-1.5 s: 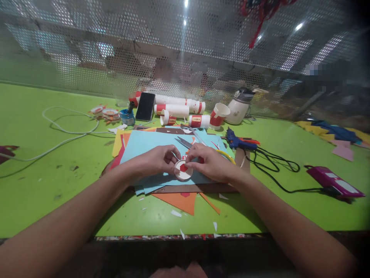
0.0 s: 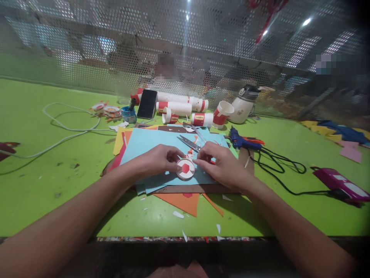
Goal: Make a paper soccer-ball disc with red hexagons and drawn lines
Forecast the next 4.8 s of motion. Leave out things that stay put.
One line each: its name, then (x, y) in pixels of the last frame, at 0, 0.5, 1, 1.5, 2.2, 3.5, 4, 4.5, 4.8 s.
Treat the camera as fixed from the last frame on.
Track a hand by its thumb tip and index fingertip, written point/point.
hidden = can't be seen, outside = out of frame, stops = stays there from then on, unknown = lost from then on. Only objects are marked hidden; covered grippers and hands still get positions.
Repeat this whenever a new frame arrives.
white paper disc: (186, 168) (187, 163) (191, 159) (191, 162) (189, 164) (187, 169) (187, 171) stops
red paper hexagon: (186, 168) (187, 162) (191, 159) (191, 162) (189, 164) (187, 169) stops
left hand: (185, 170)/(186, 162) (185, 164)/(187, 155) (189, 159)/(190, 151) (195, 159)/(193, 152) (193, 160)/(191, 158) (189, 163)/(190, 162) (186, 167)/(189, 166) (186, 166)/(191, 166) (192, 165)/(191, 168)
right hand: (196, 161)/(200, 164) (197, 160)/(195, 154) (194, 162)/(193, 143) (194, 163)/(192, 144) (192, 164)/(189, 147) (192, 174)/(187, 149) (193, 175)/(187, 153) (194, 174)/(186, 156) (194, 174)/(185, 157)

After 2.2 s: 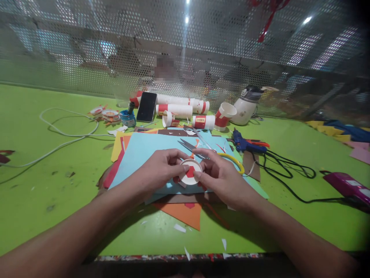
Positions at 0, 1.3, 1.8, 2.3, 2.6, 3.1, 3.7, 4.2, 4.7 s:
white paper disc: (190, 172) (189, 177) (188, 179) (189, 180) (189, 180) (188, 180) (189, 170) (192, 163) (192, 162)
red paper hexagon: (190, 171) (189, 176) (188, 178) (189, 179) (189, 179) (189, 178) (189, 169) (191, 162) (191, 161)
left hand: (195, 168)/(193, 164) (191, 171)/(191, 170) (187, 175)/(191, 173) (187, 174)/(193, 173) (194, 173)/(193, 176) (188, 176)/(192, 178) (187, 163)/(192, 162) (191, 157)/(187, 160) (190, 157)/(188, 160)
right hand: (194, 172)/(190, 153) (194, 182)/(188, 155) (195, 183)/(188, 159) (196, 182)/(187, 162) (196, 182)/(187, 163) (195, 182)/(186, 161) (197, 173)/(191, 165) (200, 168)/(192, 159) (202, 168)/(191, 159)

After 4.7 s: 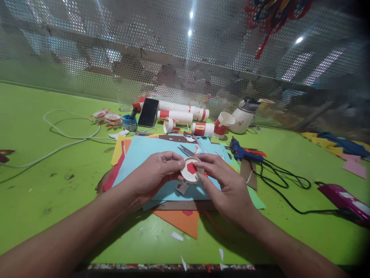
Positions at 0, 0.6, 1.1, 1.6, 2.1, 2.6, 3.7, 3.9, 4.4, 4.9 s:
white paper disc: (192, 169) (191, 170) (191, 170) (190, 171) (190, 177) (190, 182) (188, 181) (189, 181) (191, 179) (195, 182)
red paper hexagon: (191, 168) (191, 170) (190, 170) (189, 170) (188, 176) (189, 181) (187, 180) (188, 180) (189, 179) (193, 181)
left hand: (190, 164)/(188, 166) (190, 164)/(188, 166) (189, 163)/(187, 166) (189, 163)/(187, 166) (190, 167)/(188, 171) (193, 173)/(190, 177) (189, 172)/(189, 174) (190, 171)/(190, 174) (193, 171)/(191, 172) (194, 173)/(193, 175)
right hand: (201, 175)/(191, 166) (201, 175)/(190, 169) (202, 173)/(195, 165) (204, 170)/(196, 166) (208, 165)/(204, 164) (201, 177)/(205, 186) (208, 167)/(203, 153) (204, 174)/(198, 155) (193, 186)/(193, 154) (193, 184)/(193, 157)

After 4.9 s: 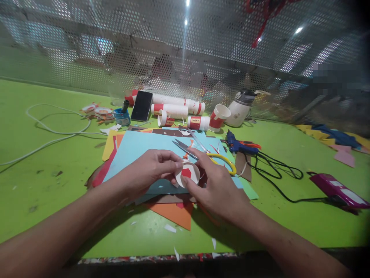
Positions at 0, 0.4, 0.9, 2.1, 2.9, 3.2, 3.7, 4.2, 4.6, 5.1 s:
left hand: (187, 166)/(186, 168) (187, 165)/(186, 168) (188, 165)/(187, 168) (188, 166)/(187, 169) (189, 166)/(188, 168) (187, 165)/(187, 166) (186, 172)/(190, 167) (183, 176)/(189, 169) (181, 179)/(188, 170) (181, 180)/(187, 173)
right hand: (186, 177)/(186, 150) (185, 175)/(185, 153) (187, 173)/(186, 154) (188, 174)/(185, 155) (189, 172)/(185, 156) (187, 177)/(183, 155) (186, 181)/(182, 159) (186, 185)/(182, 159) stops

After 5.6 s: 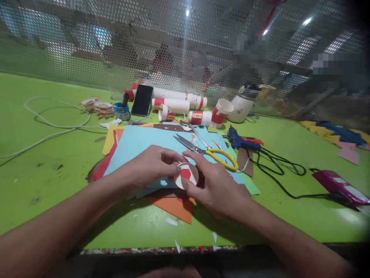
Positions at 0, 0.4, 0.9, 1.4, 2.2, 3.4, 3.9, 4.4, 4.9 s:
white paper disc: (187, 175) (187, 175) (187, 176) (184, 170) (188, 163) stops
red paper hexagon: (185, 174) (186, 174) (186, 175) (183, 168) (188, 163) (187, 163) (186, 162) (190, 165) (189, 164)
left hand: (182, 173)/(187, 169) (186, 170)/(190, 165) (182, 171)/(191, 165) (181, 164)/(190, 158) (182, 154)/(189, 152) (184, 153)/(189, 153) (186, 153)/(189, 154) (189, 156)/(192, 156) (197, 166)/(196, 158)
right hand: (186, 179)/(182, 156) (195, 165)/(187, 153) (195, 160)/(188, 153) (192, 188)/(182, 161) (194, 175)/(186, 159) (194, 178)/(187, 155) (197, 169)/(191, 144) (196, 166)/(193, 144) (195, 164)/(192, 145)

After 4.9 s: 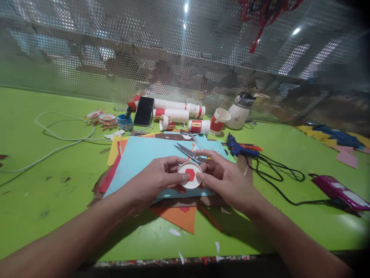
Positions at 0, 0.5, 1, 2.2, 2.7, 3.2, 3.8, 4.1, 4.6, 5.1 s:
red paper hexagon: (190, 175) (187, 175) (186, 177) (186, 173) (184, 175) (183, 175) (184, 170) stops
left hand: (197, 177)/(196, 168) (200, 176)/(193, 168) (198, 179)/(190, 169) (193, 174)/(192, 179) (192, 177)/(189, 182) (190, 178)/(187, 180) (180, 164)/(187, 168) (183, 169)/(184, 171) (184, 172)/(182, 171) (189, 171)/(185, 173)
right hand: (196, 175)/(193, 156) (199, 169)/(192, 156) (198, 170)/(191, 156) (195, 171)/(191, 155) (192, 173)/(190, 156) (191, 173)/(189, 155) (193, 169)/(192, 154) (193, 169)/(191, 154) (194, 168)/(192, 154) (199, 159)/(193, 155)

